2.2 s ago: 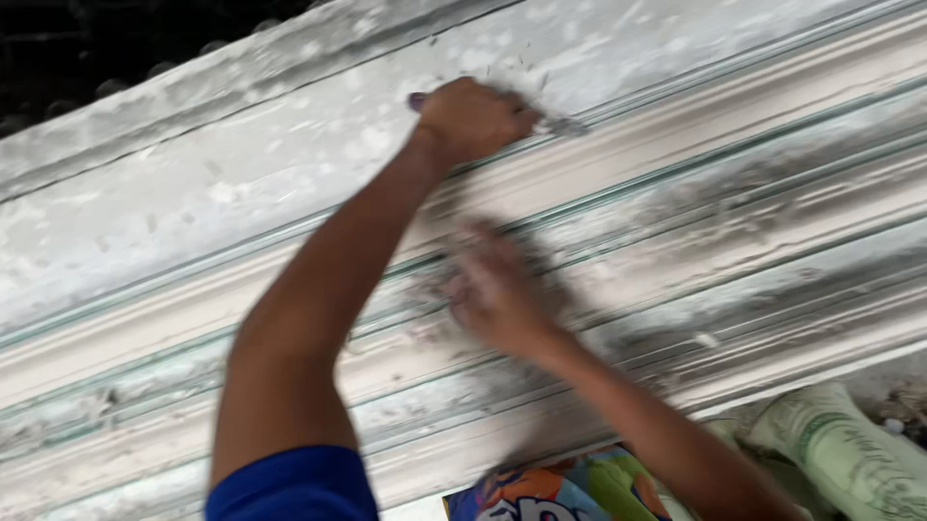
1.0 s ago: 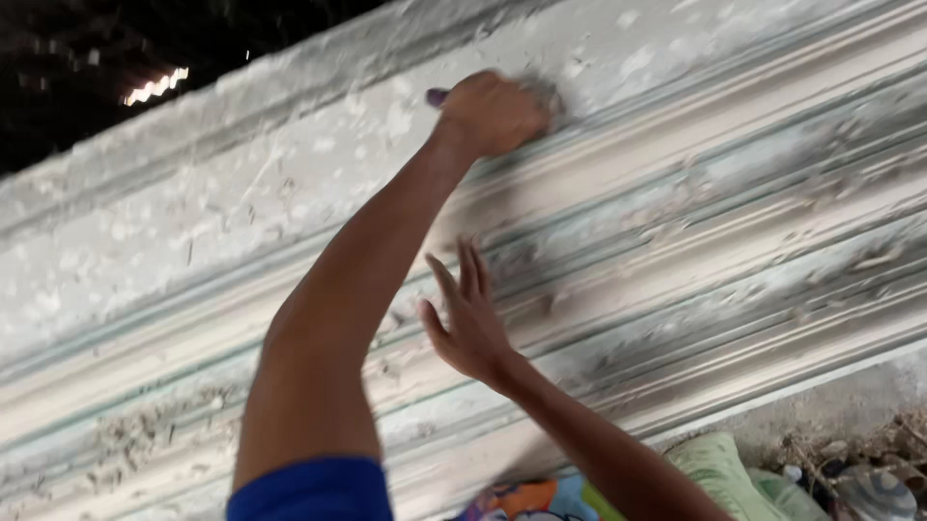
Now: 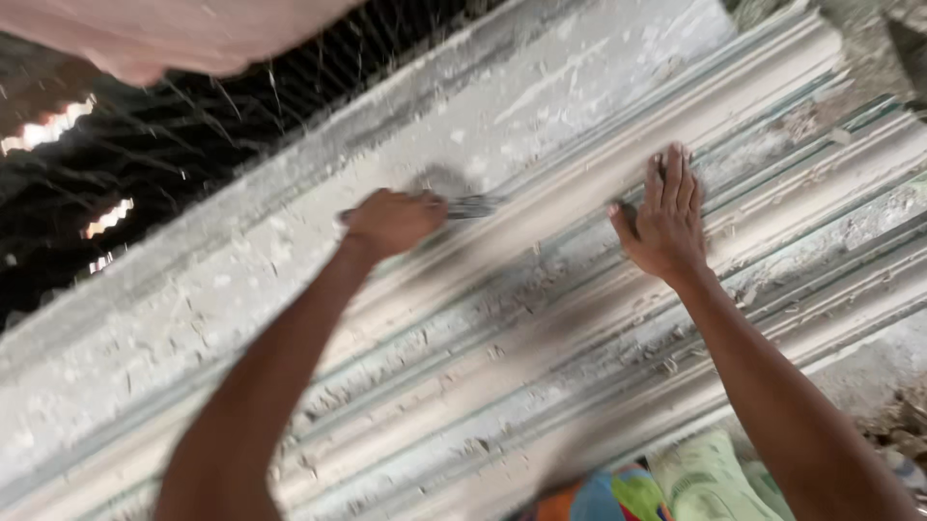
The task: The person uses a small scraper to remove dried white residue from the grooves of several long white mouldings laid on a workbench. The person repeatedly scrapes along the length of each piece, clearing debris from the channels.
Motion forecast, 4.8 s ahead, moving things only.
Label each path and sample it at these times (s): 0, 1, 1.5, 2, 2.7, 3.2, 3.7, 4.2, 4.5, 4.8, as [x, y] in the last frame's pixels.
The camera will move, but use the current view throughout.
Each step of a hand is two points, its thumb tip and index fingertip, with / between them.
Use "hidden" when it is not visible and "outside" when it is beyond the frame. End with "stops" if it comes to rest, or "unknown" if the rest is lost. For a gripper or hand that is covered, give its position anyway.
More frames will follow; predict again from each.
small metal scraper with purple handle: [423, 211] [351, 240] [468, 182] [531, 164] [507, 150] [659, 62] [705, 10] [559, 364] [510, 473] outside
left hand: [421, 219]/[436, 217] [370, 256]/[371, 251] [471, 185]/[481, 177] [545, 172]/[548, 160] [522, 158]/[522, 154] [674, 57]/[671, 59] [722, 14]/[704, 16] [563, 370]/[573, 379] [518, 485]/[504, 454] outside
right hand: [607, 211]/[653, 159] [742, 152]/[760, 99] [751, 149]/[768, 97] [756, 148]/[764, 100] [746, 149]/[768, 92] [743, 155]/[766, 97] [742, 150]/[759, 93] [747, 142]/[747, 98] [735, 178]/[719, 152] [525, 381]/[538, 402]

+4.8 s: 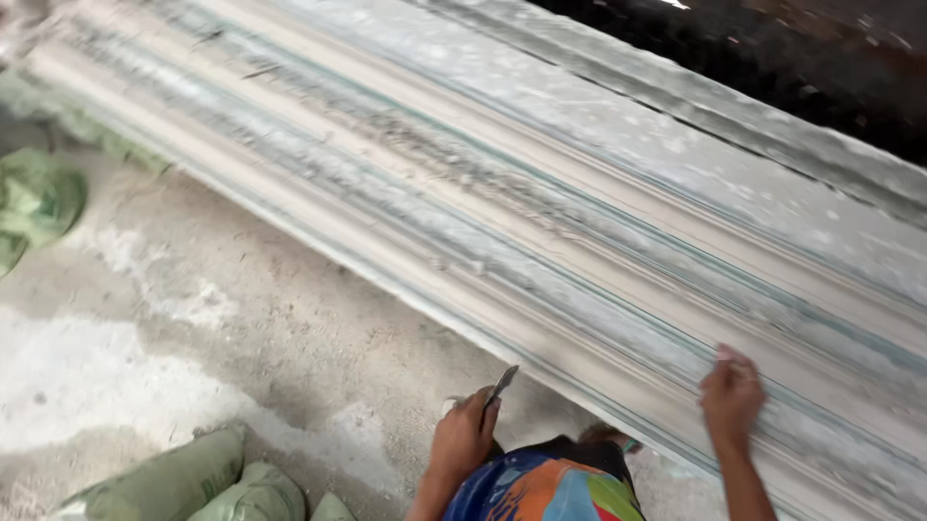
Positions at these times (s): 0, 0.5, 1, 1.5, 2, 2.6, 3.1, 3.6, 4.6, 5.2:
small metal scraper with purple handle: [492, 395] [307, 353] [234, 168] [233, 43] outside outside outside outside [375, 89] [336, 30]
left hand: [496, 406]/[495, 394] [305, 353]/[325, 372] [229, 156]/[229, 189] [166, 1]/outside [236, 0]/outside outside outside outside [378, 90]/[383, 94] [348, 35]/[339, 42]
right hand: [725, 359]/[703, 383] [545, 264]/[544, 259] [263, 175]/[275, 155] [226, 53]/[246, 49] outside outside outside [344, 115]/[373, 107] [369, 107]/[386, 89] [365, 107]/[383, 85]

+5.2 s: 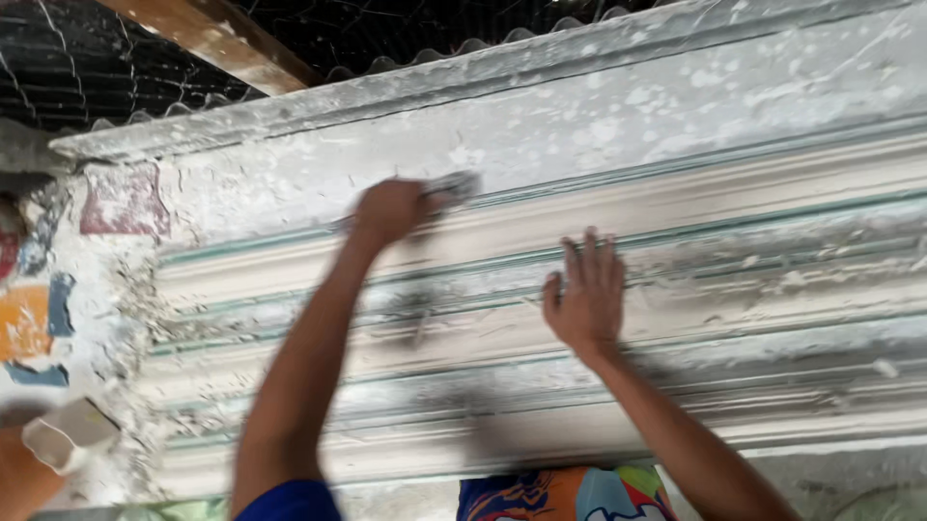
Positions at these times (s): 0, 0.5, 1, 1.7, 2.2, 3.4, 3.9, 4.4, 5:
small metal scraper with purple handle: [413, 200] [526, 210] [809, 162] [838, 123] [643, 185] outside outside outside outside
left hand: [440, 197]/[419, 205] [529, 221]/[555, 194] [840, 160]/[831, 157] [882, 115]/[845, 118] [682, 173]/[638, 183] outside outside/[907, 140] outside outside
right hand: [555, 276]/[564, 239] [836, 224]/[863, 188] [877, 234]/[891, 207] [873, 251]/[880, 208] outside outside outside outside outside

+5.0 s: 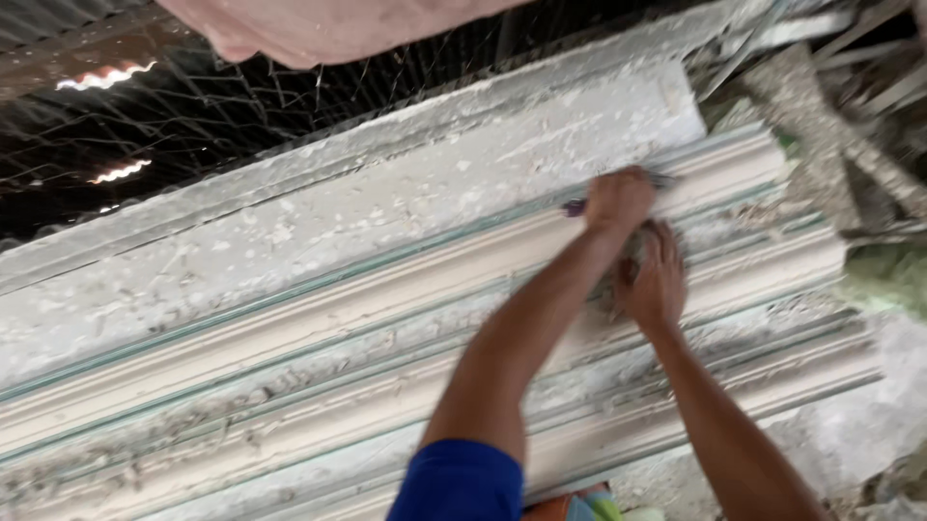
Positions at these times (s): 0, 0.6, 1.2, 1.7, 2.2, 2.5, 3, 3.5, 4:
small metal scraper with purple handle: [623, 194] [420, 271] [550, 197] [713, 147] [679, 141] [532, 222] outside outside outside
left hand: [637, 187]/[635, 190] [427, 267]/[440, 258] [568, 205]/[560, 200] [730, 144]/[715, 153] [696, 142]/[686, 157] [560, 211]/[553, 202] outside outside outside
right hand: [626, 264]/[645, 230] [614, 267]/[627, 225] [605, 261]/[623, 228] [596, 274]/[614, 240] [605, 266]/[617, 239] [598, 256]/[622, 223] [616, 243]/[623, 217] [350, 496]/[355, 472] outside

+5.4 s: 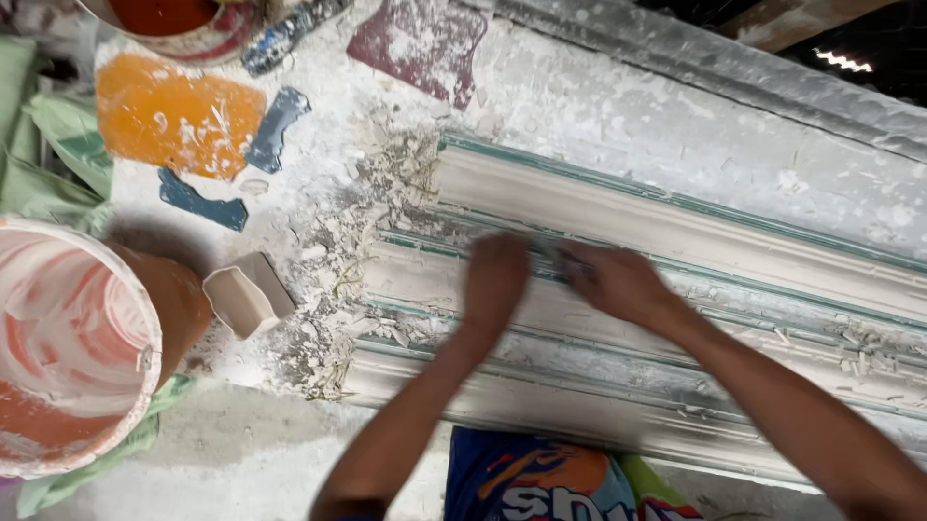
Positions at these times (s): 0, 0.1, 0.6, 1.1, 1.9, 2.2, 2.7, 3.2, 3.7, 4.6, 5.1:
small metal scraper with purple handle: [553, 258] [463, 237] [507, 243] [389, 202] [589, 261] [570, 263] [729, 277] [915, 314] [800, 317] outside outside
left hand: [519, 255]/[519, 246] [429, 245]/[427, 228] [520, 270]/[510, 252] [433, 209]/[415, 198] [604, 270]/[618, 258] [610, 264]/[578, 253] [756, 288]/[746, 283] outside/[916, 319] [805, 316]/[807, 308] outside outside
right hand: [570, 270]/[560, 246] [485, 255]/[470, 231] [522, 353]/[533, 296] [831, 365]/[838, 354] [867, 366]/[873, 349] [874, 364]/[875, 351] [791, 351]/[844, 342] outside outside outside outside

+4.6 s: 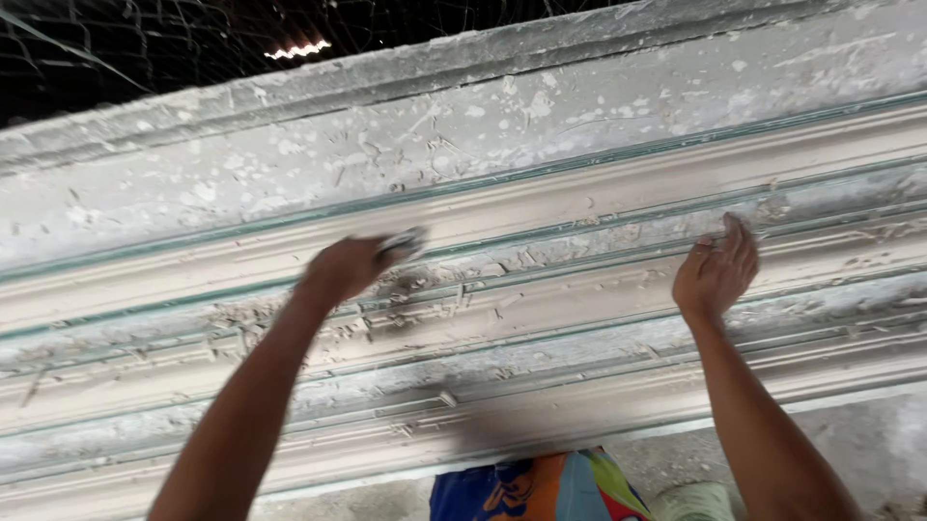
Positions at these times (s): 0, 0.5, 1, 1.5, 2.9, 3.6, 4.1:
small metal scraper with purple handle: [372, 258] [656, 202] [579, 236] [626, 228] outside [650, 365] outside
left hand: [401, 250]/[398, 240] [681, 205]/[677, 199] [656, 264]/[584, 231] [655, 239]/[653, 222] outside [664, 372]/[642, 347] outside/[472, 513]
right hand: [709, 241]/[729, 216] [700, 250]/[733, 214] outside outside outside outside [697, 289]/[698, 271]

